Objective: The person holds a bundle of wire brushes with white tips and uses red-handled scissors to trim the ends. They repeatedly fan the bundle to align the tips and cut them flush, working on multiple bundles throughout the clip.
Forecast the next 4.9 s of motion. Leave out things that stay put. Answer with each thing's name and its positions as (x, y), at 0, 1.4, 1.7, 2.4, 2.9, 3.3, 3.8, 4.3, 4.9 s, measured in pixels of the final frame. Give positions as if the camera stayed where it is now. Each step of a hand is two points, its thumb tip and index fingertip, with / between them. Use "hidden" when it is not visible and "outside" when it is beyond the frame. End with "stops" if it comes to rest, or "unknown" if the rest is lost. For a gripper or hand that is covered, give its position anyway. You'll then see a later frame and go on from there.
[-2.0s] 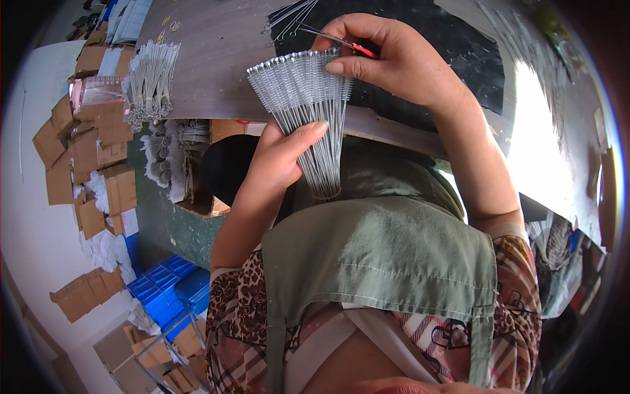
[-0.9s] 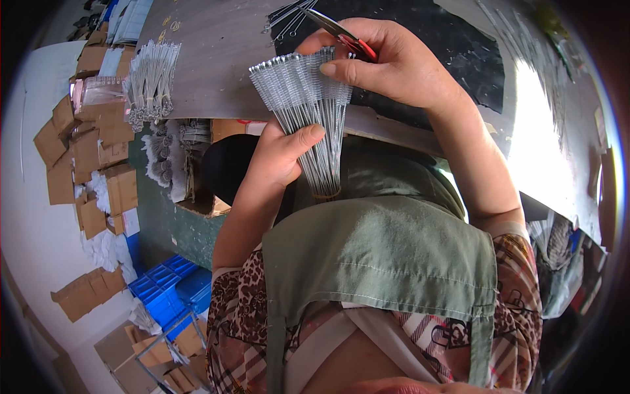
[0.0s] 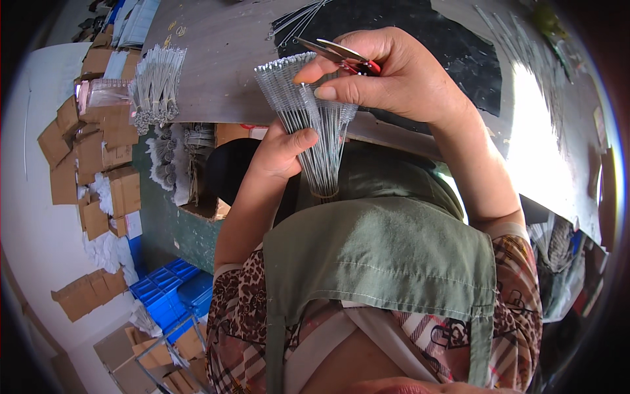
bundle of white-tipped wire brushes: (313, 118) (327, 115) (327, 116) (323, 116) stops
red-handled scissors: (346, 60) (354, 75) (349, 76) (345, 75) (346, 72) (340, 71) (344, 70) (345, 66) (345, 63)
left hand: (313, 132)/(331, 103) (327, 113)/(325, 111) (330, 112)/(327, 112) (326, 108)/(325, 111) stops
right hand: (324, 97)/(307, 78) (337, 101)/(335, 96) (336, 103)/(338, 102) (333, 100)/(335, 98) (332, 96)/(334, 98) (332, 98)/(334, 95) (331, 95)/(332, 98) (331, 95)/(336, 95) (330, 91)/(334, 92)

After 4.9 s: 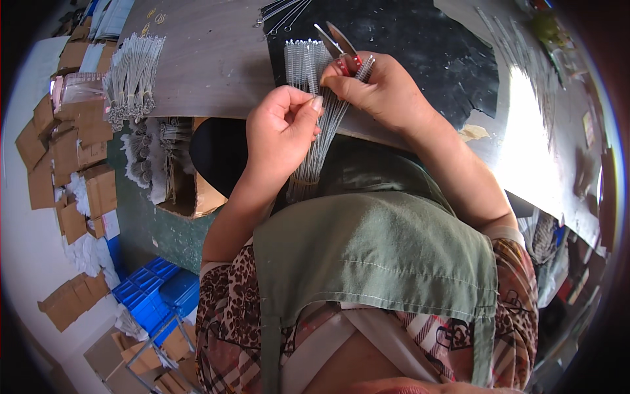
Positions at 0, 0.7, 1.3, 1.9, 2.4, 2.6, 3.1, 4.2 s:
bundle of white-tipped wire brushes: (317, 110) (316, 105) (325, 101) (326, 108) (283, 104) (287, 108) (283, 97) (324, 108)
red-handled scissors: (345, 55) (373, 58) outside outside (367, 44) (347, 57) (359, 63) (367, 120)
single wire brush: hidden (331, 125) (425, 22) outside (330, 10) stops
left hand: (318, 101)/(318, 105) (327, 111)/(310, 99) (339, 117)/(294, 67) (332, 149)/(296, 117) (302, 131)/(298, 114) (303, 132)/(304, 117) (312, 117)/(274, 92) (324, 142)/(299, 85)
right hand: (328, 84)/(331, 85) (345, 83)/(339, 70) outside outside (346, 49)/(330, 46) (320, 78)/(312, 65) (324, 83)/(318, 62) (379, 68)/(334, 83)

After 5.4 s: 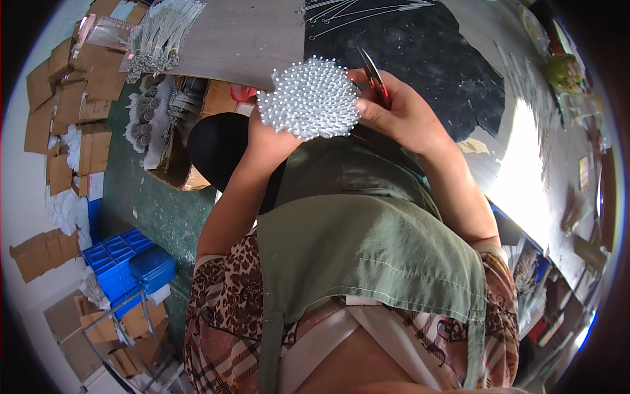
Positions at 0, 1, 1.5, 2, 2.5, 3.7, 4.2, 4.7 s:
bundle of white-tipped wire brushes: (310, 102) (330, 116) (343, 119) (342, 120) (342, 120) (348, 128) stops
red-handled scissors: (376, 82) (386, 136) (391, 129) (408, 103) (396, 121) (405, 134) (402, 135) (406, 108)
left hand: (325, 117)/(315, 88) (332, 128)/(320, 99) (343, 151)/(338, 117) (343, 152)/(336, 122) (344, 152)/(338, 124) (356, 151)/(345, 125) stops
right hand: (358, 100)/(348, 84) (387, 143)/(392, 140) (393, 128)/(402, 152) (422, 84)/(421, 132) (393, 113)/(407, 152) (405, 133)/(411, 156) (401, 133)/(410, 152) (389, 126)/(391, 121)

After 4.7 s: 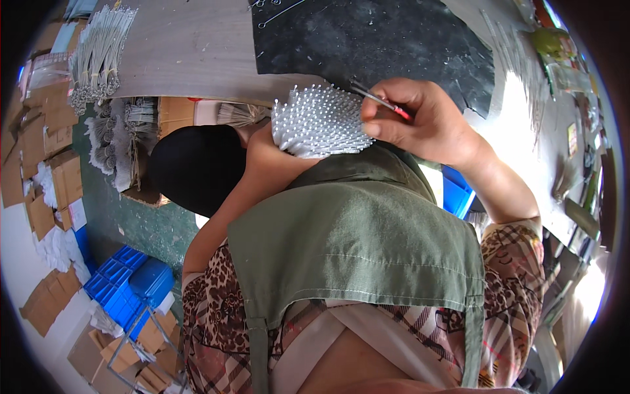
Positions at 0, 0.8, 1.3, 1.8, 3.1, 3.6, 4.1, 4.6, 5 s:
bundle of white-tipped wire brushes: (319, 122) (312, 120) (309, 117) (302, 127) (319, 137) (317, 135) (315, 129) (318, 134) (319, 135)
red-handled scissors: (388, 104) (362, 130) (563, 61) hidden (369, 150) (369, 148) (364, 171) (366, 170) (370, 165)
left hand: (333, 151)/(318, 120) (323, 157)/(311, 124) (320, 157)/(307, 119) (303, 121)/(318, 106) (311, 142)/(298, 117) (309, 142)/(296, 117) (316, 140)/(303, 116) (318, 146)/(302, 119) (315, 147)/(294, 118)
right hand: (369, 130)/(370, 119) (363, 138)/(357, 127) (537, 40)/(516, 19) (557, 50)/(554, 45) (381, 153)/(388, 153) (382, 152)/(387, 145) (372, 166)/(362, 192) (374, 166)/(367, 188) (374, 163)/(372, 184)

